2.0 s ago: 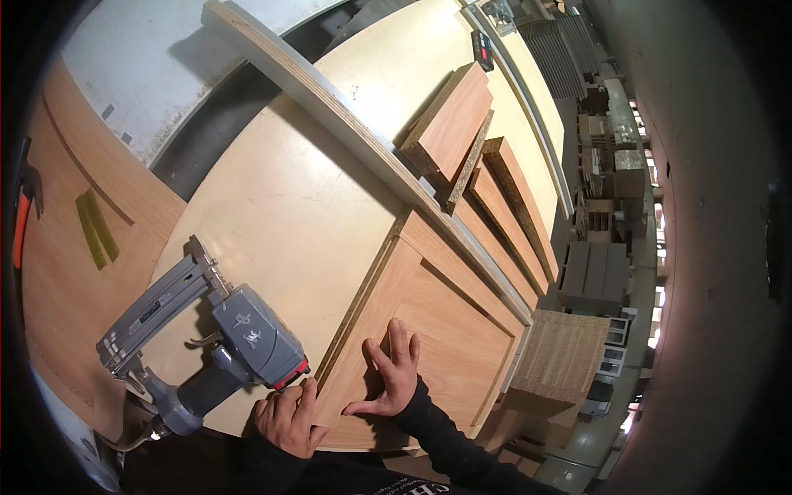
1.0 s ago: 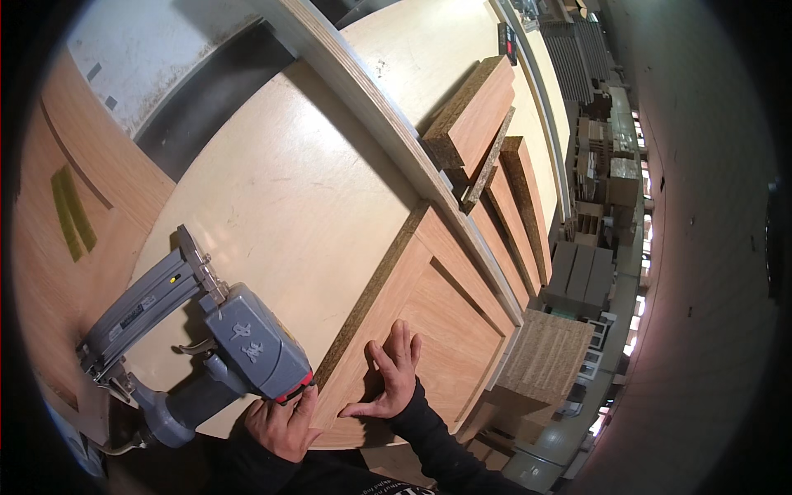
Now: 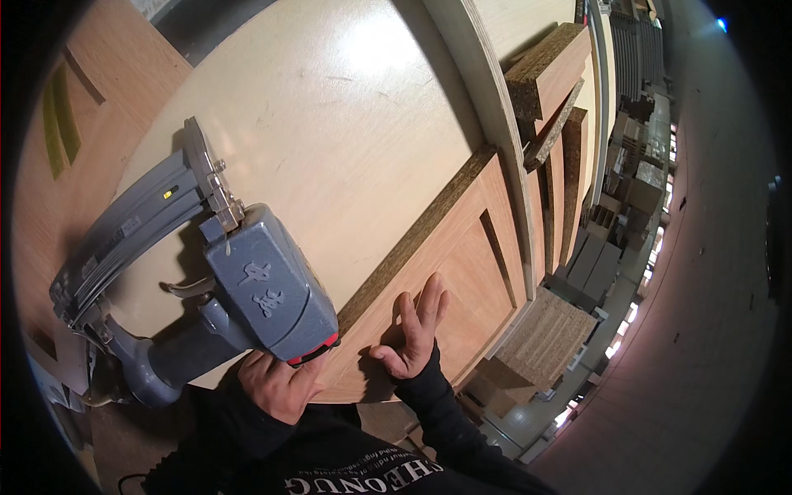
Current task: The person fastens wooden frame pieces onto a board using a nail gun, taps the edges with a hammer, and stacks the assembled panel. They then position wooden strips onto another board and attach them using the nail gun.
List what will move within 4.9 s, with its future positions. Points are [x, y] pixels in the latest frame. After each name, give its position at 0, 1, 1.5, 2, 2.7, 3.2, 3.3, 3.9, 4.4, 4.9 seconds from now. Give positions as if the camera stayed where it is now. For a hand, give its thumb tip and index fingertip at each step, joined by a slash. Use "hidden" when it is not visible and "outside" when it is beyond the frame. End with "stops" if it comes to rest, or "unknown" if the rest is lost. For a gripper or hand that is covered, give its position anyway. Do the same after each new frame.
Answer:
short wooden frame strip: [403, 285] [381, 275] [375, 253] [367, 250] [356, 240] [341, 238] [342, 233] [416, 202] [435, 202] [404, 290]
left hand: [315, 392]/[323, 345] [314, 377]/[319, 321] [296, 362]/[300, 334] [292, 360]/[296, 336] [284, 355]/[286, 328] [278, 355]/[286, 324] [280, 358]/[285, 319] [436, 233]/[428, 175] [442, 227]/[440, 171] [267, 338]/[263, 266]
right hand: [370, 352]/[402, 291] [362, 326]/[416, 267] [353, 311]/[421, 243] [346, 307]/[417, 242] [343, 305]/[413, 239] [336, 305]/[406, 236] [339, 306]/[408, 237] [345, 315]/[413, 253] [359, 319]/[410, 255] [346, 305]/[415, 239]

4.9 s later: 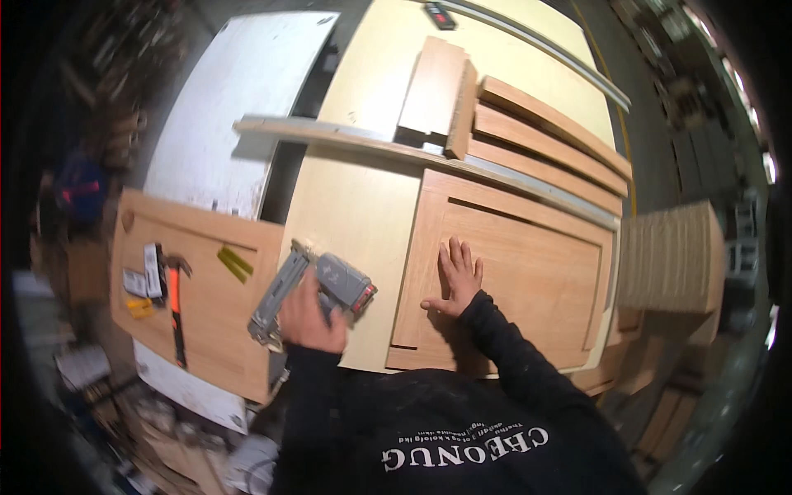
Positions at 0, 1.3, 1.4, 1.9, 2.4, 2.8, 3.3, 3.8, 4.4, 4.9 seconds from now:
gray pneumatic nail gun: [319, 290] [415, 192] [415, 191] [405, 187] [394, 189] [392, 193] [389, 262] [386, 267] [365, 264] [359, 276]
left hand: [343, 310]/[315, 268] [393, 203]/[403, 186] [398, 198]/[407, 184] [383, 199]/[393, 184] [376, 198]/[380, 188] [374, 206]/[379, 192] [366, 278]/[375, 258] [363, 287]/[373, 264] [346, 284]/[349, 263] [345, 302]/[346, 277]

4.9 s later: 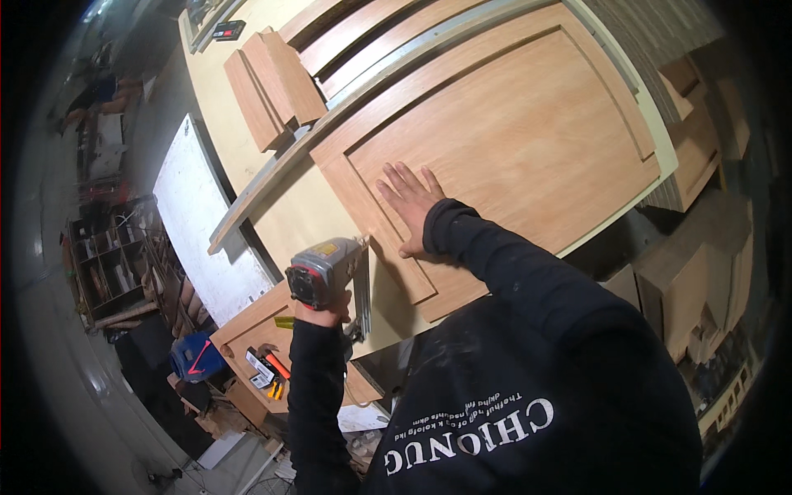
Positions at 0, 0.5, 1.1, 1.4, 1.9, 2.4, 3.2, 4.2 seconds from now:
gray pneumatic nail gun: [332, 275] [391, 323] [400, 330] [401, 333] [382, 339] [382, 337] [343, 305] [343, 305]
left hand: [348, 295]/[340, 273] [394, 345]/[395, 318] [401, 349]/[398, 338] [403, 351]/[398, 341] [391, 357]/[386, 332] [389, 352]/[386, 326] [334, 225]/[311, 207] [453, 272]/[434, 245]

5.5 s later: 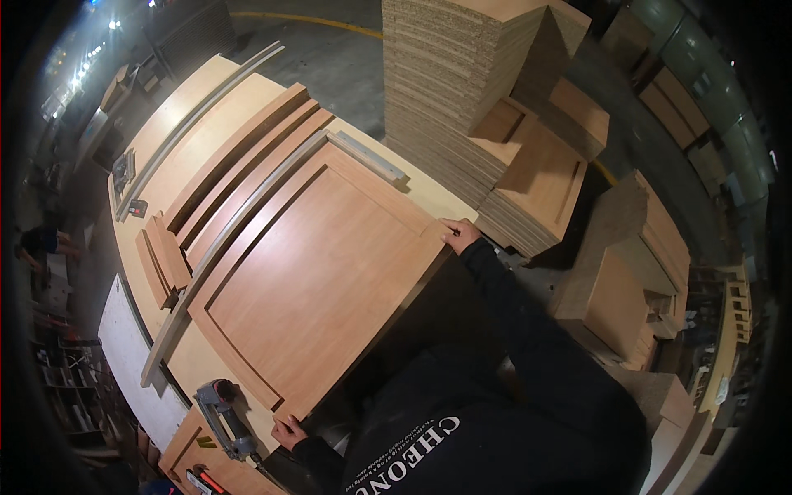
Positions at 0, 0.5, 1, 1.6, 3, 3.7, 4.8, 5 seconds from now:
left hand: [290, 414]/[273, 414] [289, 408]/[289, 413] [295, 404]/[278, 401] [284, 411]/[273, 408] [292, 408]/[278, 406] [297, 409]/[279, 407] [248, 407]/[218, 404] [249, 418]/[232, 416]
right hand: [443, 238]/[443, 220] [451, 230]/[444, 212] [457, 218]/[451, 202] [446, 231]/[441, 214] [464, 217]/[461, 205] [471, 214]/[468, 202] [333, 388]/[285, 358] [335, 391]/[287, 359]

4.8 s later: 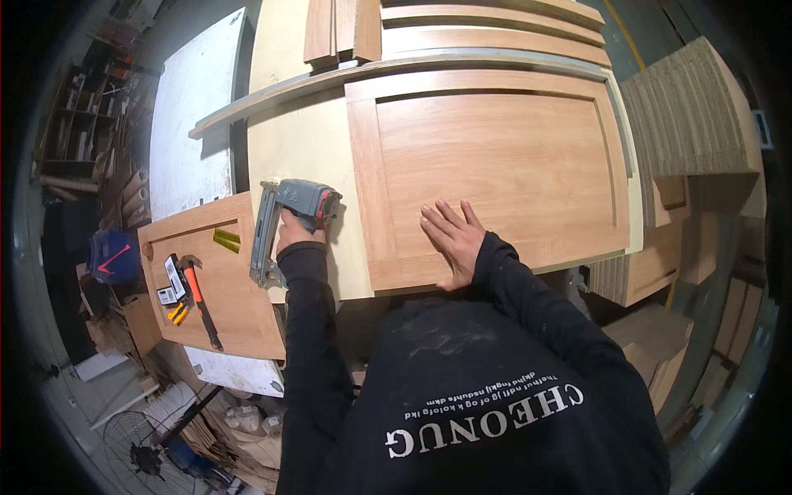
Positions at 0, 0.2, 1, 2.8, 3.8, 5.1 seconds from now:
gray pneumatic nail gun: [292, 223] [300, 232] [355, 309] [331, 305] [363, 333] [543, 288]
left hand: [320, 231]/[284, 206] [315, 245]/[293, 230] [353, 331]/[351, 313] [333, 325]/[336, 304] [363, 351]/[363, 331] [544, 311]/[546, 283]

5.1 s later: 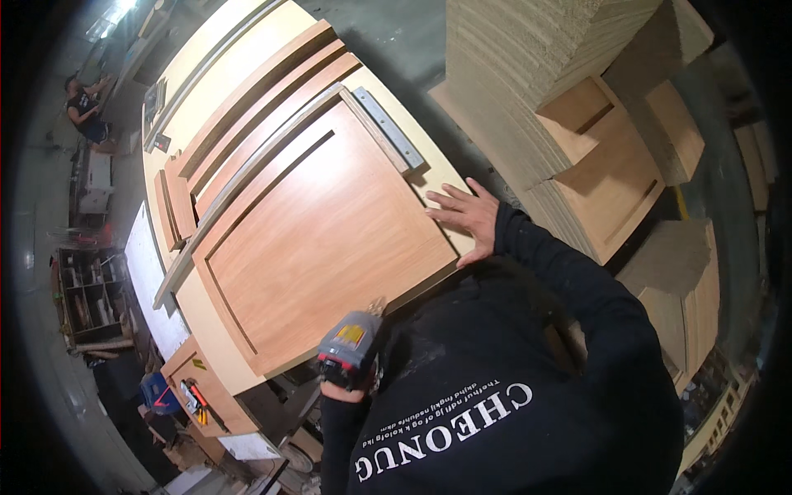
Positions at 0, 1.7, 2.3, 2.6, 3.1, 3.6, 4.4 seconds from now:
gray pneumatic nail gun: [353, 346] [402, 336] [410, 338] [410, 341] [347, 348] [339, 341] [354, 368]
left hand: [371, 364]/[367, 337] [421, 351]/[411, 328] [424, 351]/[417, 332] [430, 356]/[421, 336] [369, 360]/[349, 343] [366, 354]/[337, 333] [378, 378]/[355, 357]
right hand: [463, 266]/[433, 206] [456, 270]/[416, 210] stops

